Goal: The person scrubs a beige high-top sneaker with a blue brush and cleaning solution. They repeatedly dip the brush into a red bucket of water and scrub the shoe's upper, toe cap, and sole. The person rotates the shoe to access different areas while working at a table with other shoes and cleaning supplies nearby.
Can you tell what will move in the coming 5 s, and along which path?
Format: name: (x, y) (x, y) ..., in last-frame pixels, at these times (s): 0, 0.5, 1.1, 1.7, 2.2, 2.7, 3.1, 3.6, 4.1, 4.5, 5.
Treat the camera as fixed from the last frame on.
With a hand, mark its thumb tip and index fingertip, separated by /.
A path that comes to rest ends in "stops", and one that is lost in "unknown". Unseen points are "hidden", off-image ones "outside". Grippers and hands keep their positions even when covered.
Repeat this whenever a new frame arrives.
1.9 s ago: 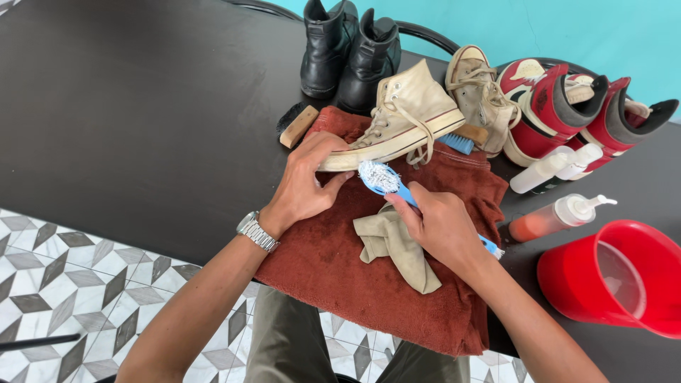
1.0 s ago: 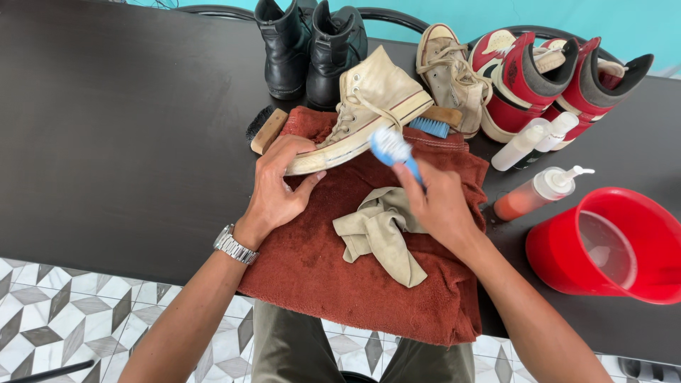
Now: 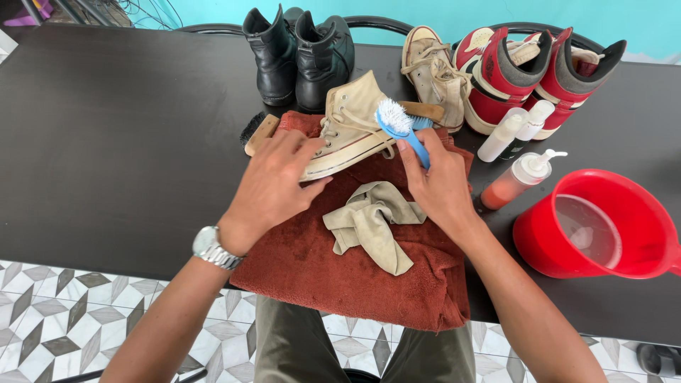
blue scrub brush with white bristles: (414, 144) (416, 143) (415, 141) (423, 131) (402, 124) (413, 105) (425, 55) (413, 140) (410, 152) (397, 162) (424, 163)
left hand: (321, 181)/(324, 147) (344, 158)/(359, 130) (380, 131)/(373, 127) (364, 114)/(357, 115) (370, 110)/(360, 112) (366, 182)/(336, 143) (327, 174)/(323, 154) (320, 171)/(313, 147) (308, 171)/(299, 152) (307, 172)/(299, 156) (319, 189)/(309, 171)
right hand: (404, 143)/(412, 156) (401, 143)/(417, 165) (403, 143)/(397, 135) (417, 132)/(400, 123) (372, 138)/(379, 124) (397, 111)/(392, 123) (394, 89)/(413, 59) (408, 136)/(415, 164) (399, 154)/(410, 175) (395, 152)/(406, 178) (415, 167)/(429, 172)

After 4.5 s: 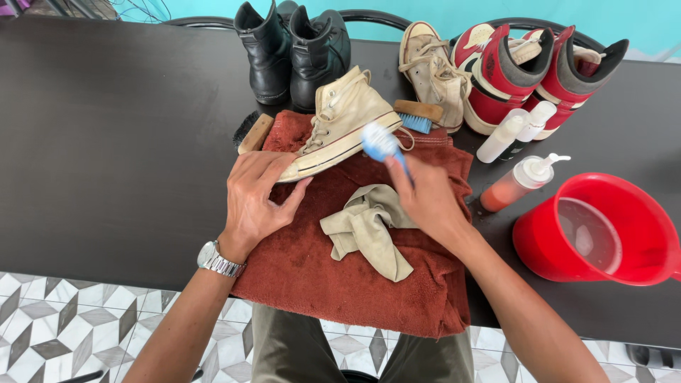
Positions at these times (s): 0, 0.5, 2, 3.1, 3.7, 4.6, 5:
beige high-top sneaker: (343, 126) (352, 133) (380, 176) (335, 133) (338, 136) (337, 140) (331, 133)
blue scrub brush with white bristles: (400, 164) (429, 167) (660, 247) (432, 151) (412, 164) (424, 156) (410, 153)
left hand: (307, 175)/(299, 158) (319, 192)/(309, 174) (566, 221)/(576, 204) (323, 128)/(332, 134) (326, 127)/(339, 126) (329, 130)/(335, 135) (327, 127)/(326, 137)
right hand: (398, 153)/(408, 180) (419, 171)/(434, 175) (630, 244)/(645, 245) (426, 149)/(439, 180) (400, 167)/(418, 191) (415, 154)/(431, 187) (402, 148)/(423, 177)

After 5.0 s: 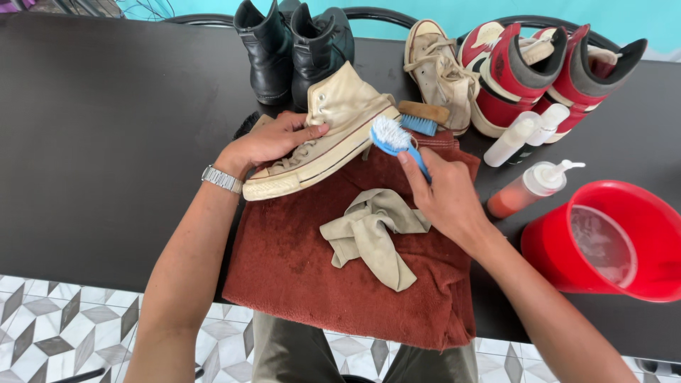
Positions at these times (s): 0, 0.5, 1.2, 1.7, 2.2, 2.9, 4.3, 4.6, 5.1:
blue scrub brush with white bristles: (413, 156) (402, 162) (385, 162) (380, 174) (411, 151) (425, 138) (411, 144) (412, 143) (428, 137)
left hand: (328, 129)/(326, 139) (337, 157)/(318, 119) (305, 177)/(294, 160) stops
right hand: (404, 151)/(426, 182) (391, 164)/(413, 186) (372, 162)/(391, 195) (370, 172)/(387, 200) (404, 145)/(420, 176) (418, 134)/(429, 170) (408, 139)/(419, 174) (403, 141)/(420, 177) (413, 137)/(426, 174)

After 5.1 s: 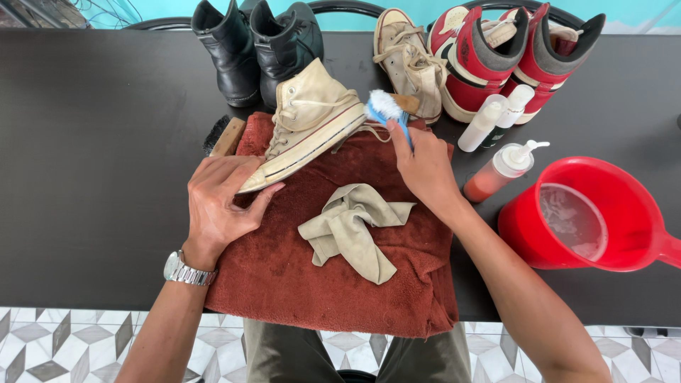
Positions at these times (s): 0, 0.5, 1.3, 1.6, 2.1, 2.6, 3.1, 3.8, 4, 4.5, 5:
beige high-top sneaker: (304, 124) (305, 125) (305, 126) (307, 124) (307, 129) (309, 139) (308, 139) (307, 142) (307, 142) (309, 140) (309, 135)
blue scrub brush with white bristles: (402, 129) (402, 133) (387, 146) (409, 131) (427, 127) (434, 148) (406, 173) (413, 166) (417, 165) (412, 169) (409, 160)
left hand: (280, 185)/(268, 166) (280, 182)/(269, 166) (279, 182)/(268, 165) (282, 184)/(272, 164) (317, 155)/(316, 133) (310, 173)/(306, 158) (313, 177)/(307, 165) (309, 177)/(302, 175) (311, 179)/(303, 172) (316, 171)/(326, 149) (320, 164)/(325, 144)
right hand: (387, 130)/(404, 166) (390, 133)/(403, 170) (383, 137)/(396, 172) (396, 132)/(413, 168) (421, 115)/(431, 161) (432, 144)/(437, 187) (405, 165)/(414, 202) (411, 160)/(426, 203) (414, 161)/(426, 203) (409, 163)/(419, 200) (407, 156)/(421, 193)

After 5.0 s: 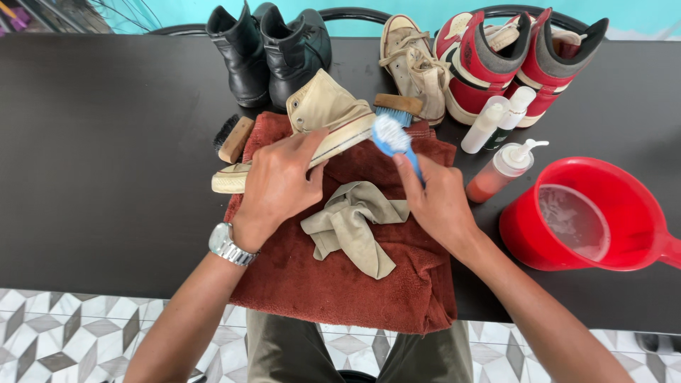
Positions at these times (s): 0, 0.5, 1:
blue scrub brush with white bristles: (410, 157) (383, 168) (382, 169)
right hand: (407, 154)/(421, 190) (381, 162)/(397, 191) (372, 168)/(396, 195)

